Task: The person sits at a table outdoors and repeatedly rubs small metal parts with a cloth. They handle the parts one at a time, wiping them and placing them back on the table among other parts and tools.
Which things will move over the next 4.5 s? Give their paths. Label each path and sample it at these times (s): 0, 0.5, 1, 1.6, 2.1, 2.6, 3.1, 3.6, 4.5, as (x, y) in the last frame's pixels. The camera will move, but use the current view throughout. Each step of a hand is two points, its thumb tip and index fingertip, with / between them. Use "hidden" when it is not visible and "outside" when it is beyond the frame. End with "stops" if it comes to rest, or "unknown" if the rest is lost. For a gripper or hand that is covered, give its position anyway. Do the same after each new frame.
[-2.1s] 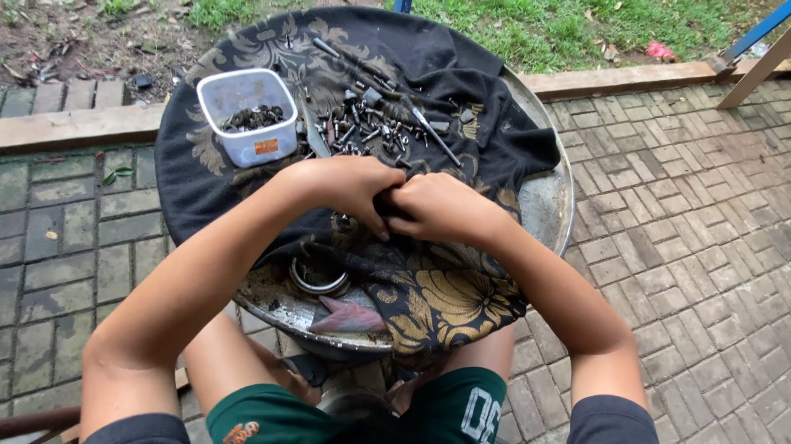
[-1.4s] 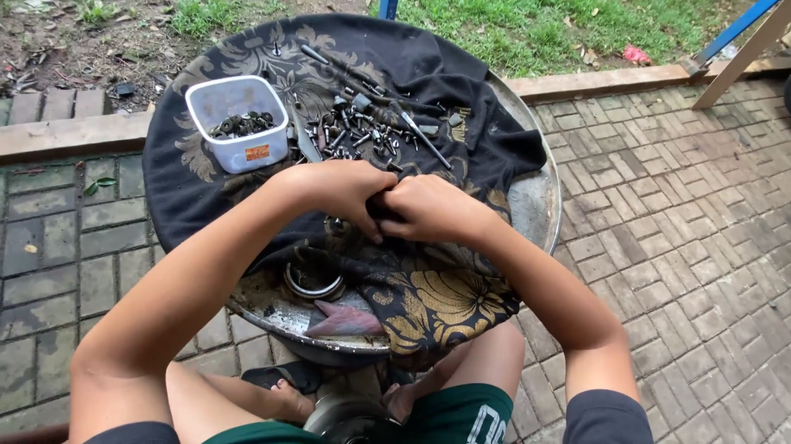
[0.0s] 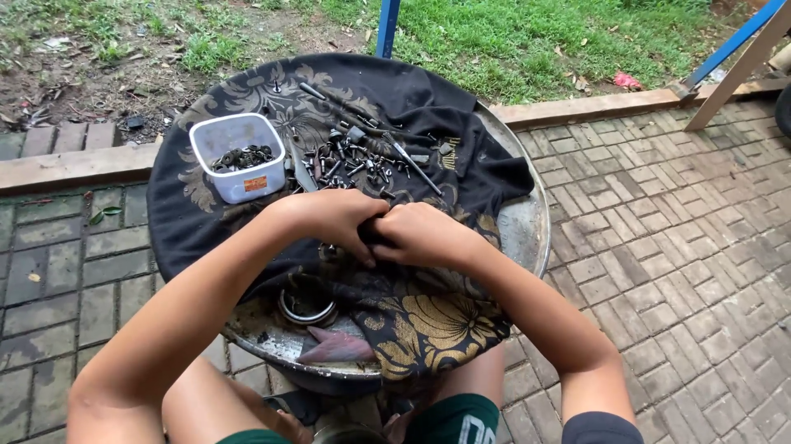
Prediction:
right hand: (371, 253)/(393, 240) (371, 251)/(392, 240) (374, 250)/(391, 241) (371, 249)/(392, 240) (373, 247)/(391, 239) (372, 247)/(392, 240) (373, 250)/(395, 242) (374, 245)/(391, 239) (388, 243)/(394, 244)

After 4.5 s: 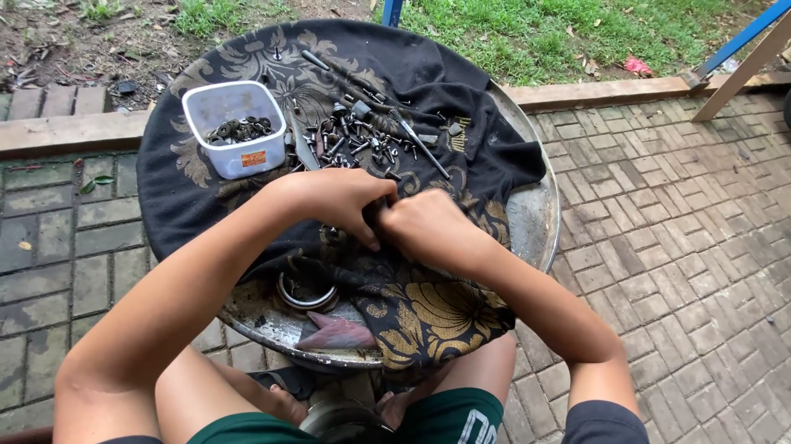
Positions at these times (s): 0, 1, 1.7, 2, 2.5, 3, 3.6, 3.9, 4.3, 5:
small dark metal part: (372, 213) hidden (385, 201) (382, 202) (373, 209) (369, 205) (372, 203) (374, 202) (376, 201) (370, 208)
left hand: (377, 249)/(388, 205) (395, 191)/(417, 165) (389, 216)/(385, 200) (376, 219)/(378, 204) (367, 223)/(379, 208) (378, 227)/(371, 209) (380, 203)/(411, 143) (397, 227)/(401, 181) (380, 223)/(376, 201) (365, 220)/(367, 212)
right hand: (392, 226)/(397, 228) (408, 195)/(389, 175) (391, 194)/(415, 193) (381, 221)/(409, 210) (372, 242)/(388, 229) (367, 245)/(400, 220) (397, 232)/(433, 242) (419, 305)/(411, 286) (371, 237)/(403, 225) (382, 239)/(392, 229)

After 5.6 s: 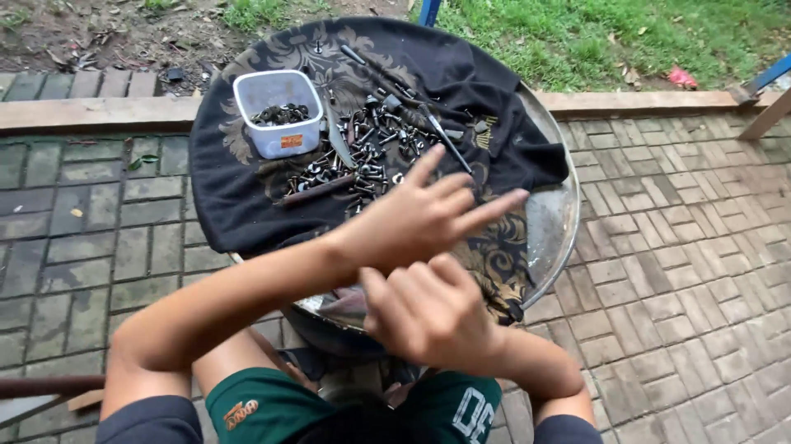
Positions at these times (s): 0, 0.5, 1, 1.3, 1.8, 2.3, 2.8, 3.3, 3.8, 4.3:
left hand: (459, 218)/(520, 195) (403, 253)/(414, 216) (402, 192)/(443, 157) (399, 206)/(411, 194) (393, 208)/(404, 196) (396, 195)/(404, 195) (393, 194)/(400, 195) stops
right hand: (364, 315)/(366, 279) (432, 256)/(483, 233) (480, 214)/(472, 177) (403, 225)/(425, 215) (399, 217)/(412, 215) (395, 220)/(412, 213) (400, 210)/(417, 206) (396, 211)/(417, 208) (401, 211)/(421, 208) (401, 215)/(421, 215)

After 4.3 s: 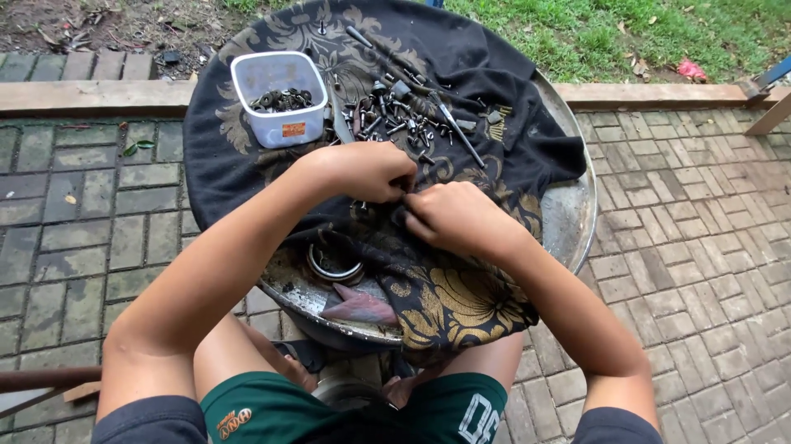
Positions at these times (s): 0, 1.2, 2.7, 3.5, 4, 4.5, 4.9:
right hand: (407, 212)/(429, 213) (404, 213)/(427, 210) (409, 197)/(427, 201) (431, 185)/(438, 192) (395, 207)/(421, 199) (400, 204)/(421, 201) (403, 204)/(427, 202)

